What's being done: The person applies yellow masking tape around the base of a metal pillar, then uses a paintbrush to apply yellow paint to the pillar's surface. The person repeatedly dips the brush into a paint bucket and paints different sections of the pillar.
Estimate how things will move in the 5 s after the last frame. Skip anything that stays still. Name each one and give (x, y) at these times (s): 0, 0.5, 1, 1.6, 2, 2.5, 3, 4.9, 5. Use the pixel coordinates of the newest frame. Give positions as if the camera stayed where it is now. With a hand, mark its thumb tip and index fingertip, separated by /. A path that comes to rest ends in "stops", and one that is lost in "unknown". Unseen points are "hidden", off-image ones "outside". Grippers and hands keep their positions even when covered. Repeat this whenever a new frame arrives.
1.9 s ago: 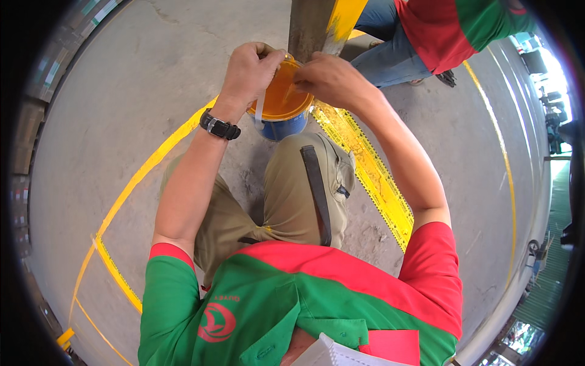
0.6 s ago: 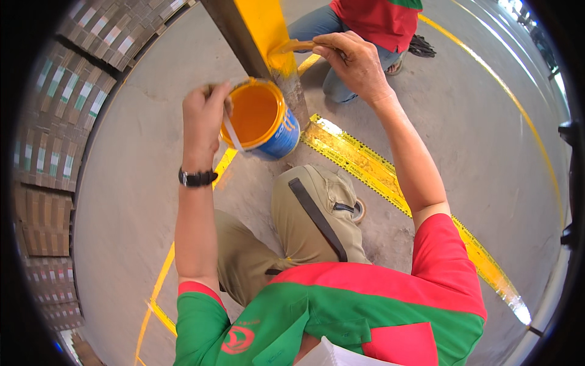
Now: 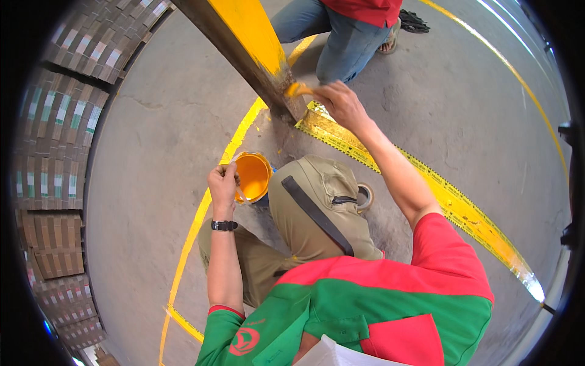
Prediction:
wooden-handled paintbrush: (304, 91) (292, 72) (291, 57) (313, 104) (300, 26) (315, 107) (303, 60) (308, 110) (307, 105)
left hand: (233, 163)/(235, 170) (239, 170)/(241, 176) (244, 172)/(246, 178) (242, 173)/(245, 181) (241, 174)/(244, 179) (240, 178)/(237, 184) (234, 185)/(227, 178) (238, 181)/(233, 179) (239, 181)/(234, 179)
right hand: (315, 96)/(314, 88) (313, 91)/(311, 82) (310, 75)/(310, 65) (320, 108)/(319, 101) (328, 51)/(327, 41) (321, 108)/(322, 104) (325, 83)/(327, 76) (315, 116)/(316, 112) (315, 114)/(316, 109)

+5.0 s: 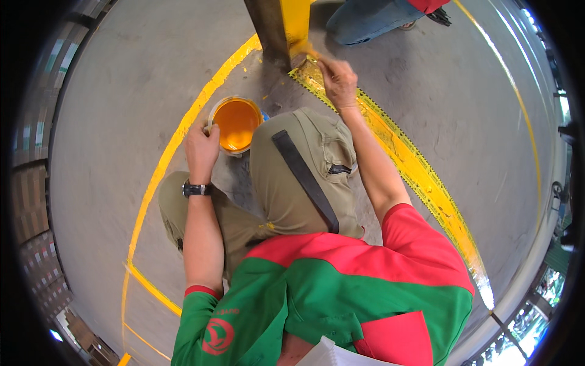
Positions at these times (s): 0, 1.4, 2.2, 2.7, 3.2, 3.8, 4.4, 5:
blue bucket of yellow paint: (237, 125) (272, 65) (247, 101) (240, 124) (239, 123) (240, 122) (243, 122) (266, 93)
wooden-handled paintbrush: (313, 53) (304, 43) (317, 43) (328, 16) (313, 50) (312, 58) (322, 58) (269, 89)
left hand: (215, 125)/(209, 123) (254, 20)/(260, 31) (223, 85)/(227, 93) (221, 116)/(225, 121) (220, 117)/(223, 125) (222, 118)/(223, 123) (222, 117)/(225, 123) (247, 64)/(251, 73)
right hand: (319, 64)/(322, 59) (333, 49)/(331, 40) (329, 61)/(331, 53) (340, 45)/(345, 37) (320, 57)/(321, 54) (318, 63)/(320, 59) (328, 69)/(329, 64) (274, 88)/(270, 85)

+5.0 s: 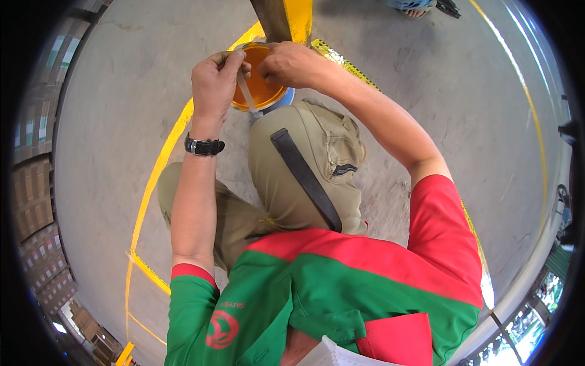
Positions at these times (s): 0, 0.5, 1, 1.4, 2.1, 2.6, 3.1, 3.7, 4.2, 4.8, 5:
blue bucket of yellow paint: (261, 81) (281, 59) (266, 58) (244, 92) (240, 113) stops
wooden-handled paintbrush: (266, 77) (302, 44) (319, 26) (321, 41) (316, 47) (321, 40) (330, 27) (322, 45) (326, 42) (313, 50) (322, 33)
left hand: (240, 52)/(245, 60) (258, 23)/(262, 27) (228, 30)/(233, 35) (213, 79)/(219, 82) (218, 103)/(224, 109) stops
right hand: (270, 76)/(266, 73) (333, 49)/(331, 42) (326, 28)/(327, 25) (328, 44)/(330, 41) (321, 51)/(323, 48) (328, 48)/(329, 46) (337, 41)/(339, 36) (328, 48)/(329, 45) (335, 46)/(335, 45) (319, 51)/(321, 49) (334, 47)/(335, 45)

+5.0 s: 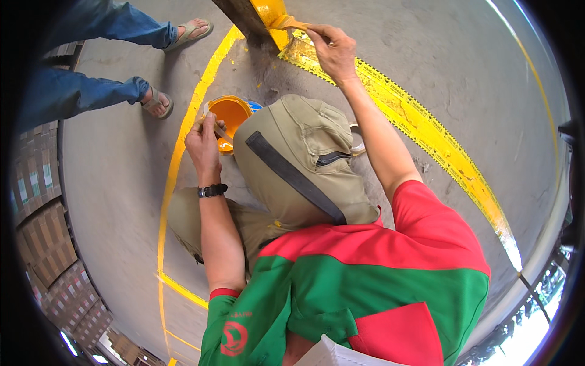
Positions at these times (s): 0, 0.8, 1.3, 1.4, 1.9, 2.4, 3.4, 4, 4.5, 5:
blue bucket of yellow paint: (229, 121) (228, 121) (229, 120) (228, 120) (228, 121) (227, 119) (259, 61) (255, 55) (240, 105) (231, 125)
wooden-handled paintbrush: (292, 24) (299, 36) (299, 35) (296, 33) (301, 28) outside (268, 38) (313, 11) (311, 16) (306, 29)
left hand: (209, 114)/(215, 118) (210, 111)/(216, 115) (208, 111)/(215, 114) (207, 113)/(214, 116) (207, 115)/(214, 118) (200, 113)/(209, 117) (221, 26)/(233, 33) (209, 31)/(222, 36) (204, 97)/(215, 99) (199, 124)/(210, 124)
right hand: (308, 35)/(309, 33) (304, 35)/(305, 32) (303, 37)/(304, 35) (304, 34)/(304, 32) (309, 34)/(309, 32) (317, 10)/(317, 5) (287, 30)/(282, 24) (339, 15)/(337, 12) (324, 28)/(324, 24) (315, 35)/(315, 33)

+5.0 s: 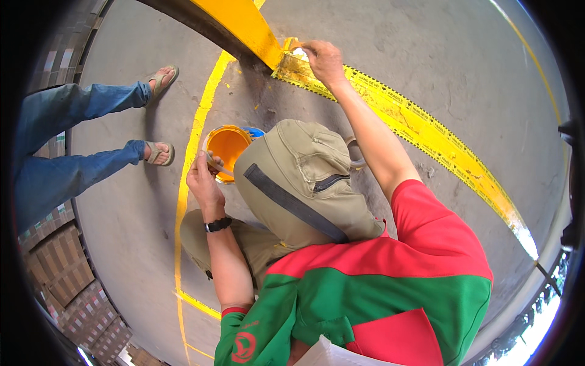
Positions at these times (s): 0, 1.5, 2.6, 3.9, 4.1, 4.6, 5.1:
wooden-handled paintbrush: (293, 45) (287, 58) (279, 20) (277, 40) outside (278, 26) (285, 52)
left hand: (199, 153)/(210, 152) (205, 154)/(215, 153) stops
right hand: (303, 50)/(303, 48) (292, 57)/(292, 54) (295, 32)/(292, 28) (286, 30)/(286, 25) (296, 7)/(296, 2) (296, 31)/(294, 28) (297, 56)/(294, 53)

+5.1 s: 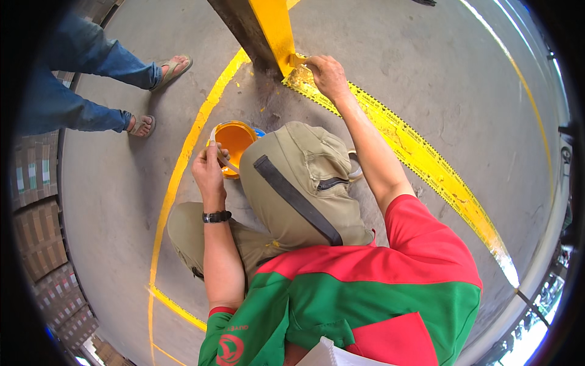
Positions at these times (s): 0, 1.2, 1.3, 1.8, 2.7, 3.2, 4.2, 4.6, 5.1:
blue bucket of yellow paint: (235, 147) (235, 148) (234, 148) (237, 123) (260, 92) (244, 109) (235, 146) stops
wooden-handled paintbrush: (300, 60) (312, 54) (311, 60) (257, 84) (308, 44) (307, 44) (299, 66) (300, 57) outside
left hand: (211, 143)/(219, 145) (213, 140)/(222, 143) (214, 140)/(222, 144) (201, 102)/(214, 110) (213, 46)/(232, 55) (198, 94)/(213, 100) (202, 140)/(215, 144) (209, 138)/(220, 141) (215, 136)/(226, 140)
right hand: (311, 66)/(308, 63) (323, 68)/(323, 62) (322, 69)/(322, 63) (287, 75)/(282, 67) (343, 49)/(340, 42) (324, 55)/(323, 52) (308, 70)/(309, 67) (310, 59)/(310, 57) outside

